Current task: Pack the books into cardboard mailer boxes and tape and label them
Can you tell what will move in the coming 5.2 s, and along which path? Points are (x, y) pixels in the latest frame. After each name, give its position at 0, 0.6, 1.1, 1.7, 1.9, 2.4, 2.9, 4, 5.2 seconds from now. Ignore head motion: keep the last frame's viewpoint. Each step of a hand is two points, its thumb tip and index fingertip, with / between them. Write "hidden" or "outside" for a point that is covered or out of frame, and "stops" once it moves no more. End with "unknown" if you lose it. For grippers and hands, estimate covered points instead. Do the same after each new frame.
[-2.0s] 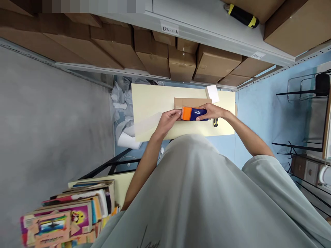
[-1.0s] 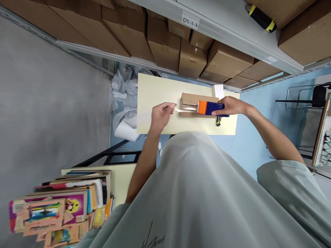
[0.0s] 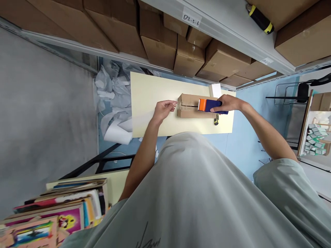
left hand: (178, 102)/(176, 104) (179, 104)/(177, 105) (182, 103)/(180, 105) (197, 113)/(183, 95) (205, 121)/(189, 98) (204, 120)/(191, 95) unknown
right hand: (208, 113)/(218, 113) (206, 114)/(217, 112) (205, 112)/(214, 110) (206, 113)/(213, 109) (205, 112)/(212, 109) (206, 112)/(211, 108) (206, 111)/(210, 107) (206, 113)/(211, 107) (210, 114)/(215, 111)

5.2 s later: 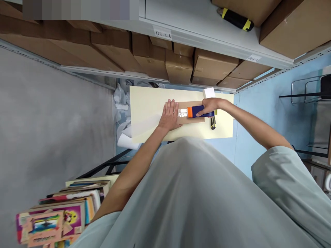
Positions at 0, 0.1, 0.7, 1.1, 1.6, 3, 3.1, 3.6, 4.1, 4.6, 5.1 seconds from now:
brown cardboard mailer box: (186, 112) (186, 112) (188, 112) (187, 112) (188, 112) (187, 113) (187, 112) (186, 113) (185, 114) (187, 102) (187, 109)
orange and blue tape dispenser: (200, 112) (204, 112) (217, 110) (223, 110) (214, 112) (226, 112) stops
left hand: (186, 124)/(177, 103) (185, 125)/(177, 103) (186, 126)/(178, 103) (185, 126)/(177, 104) (187, 125)/(177, 104) (187, 127)/(176, 103) (186, 122)/(170, 102) (175, 112)/(173, 109) (173, 112)/(168, 109) (175, 117)/(168, 106) (175, 116)/(171, 111)
right hand: (195, 119)/(203, 115) (200, 118)/(208, 115) (214, 117)/(222, 116) (220, 116)/(229, 114) (210, 117)/(216, 114) (223, 113)/(225, 111) (217, 112)/(218, 108) unknown

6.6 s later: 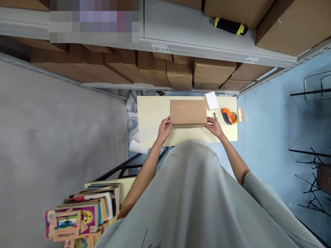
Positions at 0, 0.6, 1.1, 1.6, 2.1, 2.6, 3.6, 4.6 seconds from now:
white adhesive label: hidden hidden hidden hidden hidden hidden (210, 96) (213, 88)
left hand: (173, 121)/(171, 116) (180, 123)/(175, 114) (175, 112)/(174, 110) (176, 116)/(173, 114) (183, 109)/(177, 102) (203, 103)/(204, 99) (206, 102)/(207, 98) (209, 102)/(209, 99)
right hand: (203, 124)/(203, 121) (202, 122)/(205, 113) (205, 109)/(204, 107) (203, 110)/(203, 114) (209, 105)/(214, 104) (210, 106)/(211, 103) (212, 103)/(213, 101) (219, 85)/(216, 87)

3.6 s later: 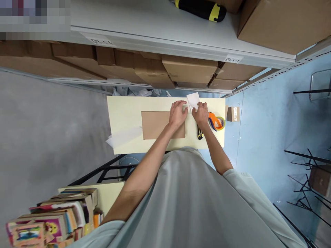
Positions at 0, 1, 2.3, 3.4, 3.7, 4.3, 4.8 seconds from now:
white adhesive label: (193, 99) (195, 91) (191, 89) (194, 96) (193, 97) (184, 94) (181, 100)
left hand: (185, 108)/(188, 103) (191, 107)/(192, 102) (196, 109)/(192, 99) (189, 102)/(189, 90) (190, 94)/(188, 95) (189, 101)/(187, 99) (180, 98)/(178, 99)
right hand: (196, 108)/(197, 105) (201, 88)/(200, 90) (193, 84)/(192, 86) (195, 100)/(196, 96) (189, 112)/(204, 100) (201, 112)/(198, 95) (191, 106)/(192, 107)

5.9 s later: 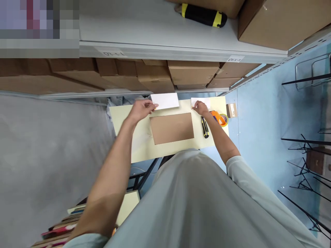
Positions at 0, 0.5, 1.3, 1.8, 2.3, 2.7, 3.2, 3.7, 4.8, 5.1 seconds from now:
white adhesive label: (165, 101) (167, 131) (163, 158) (161, 162) (168, 153) (170, 153) (170, 157) (171, 155) (144, 138) (119, 155)
white label backing paper: hidden hidden hidden hidden hidden hidden hidden hidden (200, 130) (123, 110)
left hand: (161, 105)/(154, 108) (159, 142)/(159, 141) (161, 171)/(167, 160) (161, 176)/(164, 160) (162, 167)/(167, 158) (162, 166)/(169, 158) (163, 170)/(171, 159) (162, 171)/(169, 164) (121, 144)/(127, 145) (99, 164)/(108, 162)
right hand: (194, 108)/(194, 108) (181, 136)/(183, 131) (161, 177)/(166, 163) (157, 174)/(162, 163) (162, 167)/(164, 160) (163, 166)/(165, 161) (162, 164)/(167, 161) (162, 168)/(168, 167) (211, 129)/(213, 133) (112, 116)/(131, 118)

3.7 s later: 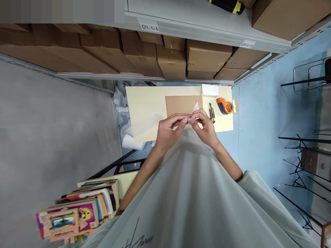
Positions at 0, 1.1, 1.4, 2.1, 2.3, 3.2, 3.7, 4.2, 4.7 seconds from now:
white adhesive label: (194, 111) (164, 105) (141, 119) (110, 135) (132, 122) (203, 115) (189, 114) (186, 114) (186, 109)
white label backing paper: hidden (212, 104) (150, 77) (65, 89) hidden hidden hidden hidden hidden
left hand: (189, 119)/(190, 121) (147, 105)/(149, 111) (127, 123)/(131, 126) (112, 134)/(122, 136) (124, 122)/(132, 126) (201, 124)/(197, 124) (183, 117)/(177, 110) (178, 115)/(172, 109) (178, 108)/(173, 104)
right hand: (187, 119)/(190, 123) (222, 102)/(223, 109) (141, 81)/(154, 88) (60, 87)/(74, 88) (121, 87)/(129, 89) (208, 108)/(208, 109) (201, 112)/(201, 115) (196, 113)/(199, 115) (196, 109)/(197, 111)

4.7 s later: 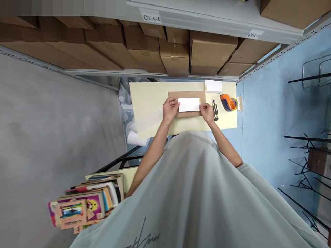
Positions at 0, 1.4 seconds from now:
left hand: (180, 104)/(175, 100) (188, 116)/(187, 105)
right hand: (199, 104)/(200, 107) (192, 113)/(192, 104)

